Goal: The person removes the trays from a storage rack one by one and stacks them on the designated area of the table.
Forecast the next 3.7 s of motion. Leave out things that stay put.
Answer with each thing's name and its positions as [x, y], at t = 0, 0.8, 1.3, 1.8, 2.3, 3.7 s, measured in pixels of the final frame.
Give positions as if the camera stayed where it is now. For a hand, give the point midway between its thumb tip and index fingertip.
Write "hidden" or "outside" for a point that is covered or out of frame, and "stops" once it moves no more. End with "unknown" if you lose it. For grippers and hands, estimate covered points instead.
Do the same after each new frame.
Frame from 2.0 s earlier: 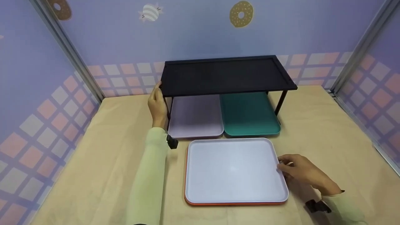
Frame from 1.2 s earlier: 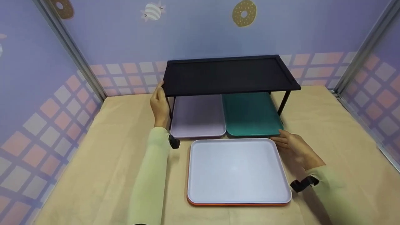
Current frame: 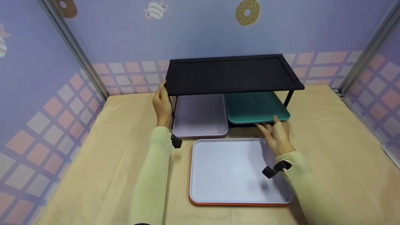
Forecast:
teal tray: hidden [255, 101] [256, 104] [256, 109] [257, 115] [253, 128]

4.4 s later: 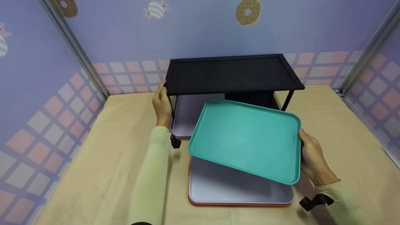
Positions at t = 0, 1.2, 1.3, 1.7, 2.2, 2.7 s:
teal tray: hidden [245, 153] [245, 154] [245, 158] [244, 161] [243, 164]

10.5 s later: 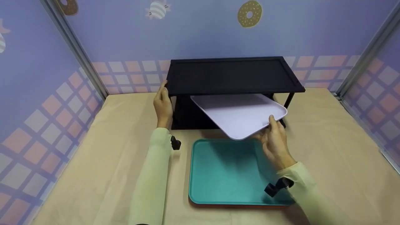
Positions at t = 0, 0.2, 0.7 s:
lavender tray: [237, 111] [241, 112] [250, 117]
right hand: [265, 112] [271, 113] [284, 116]

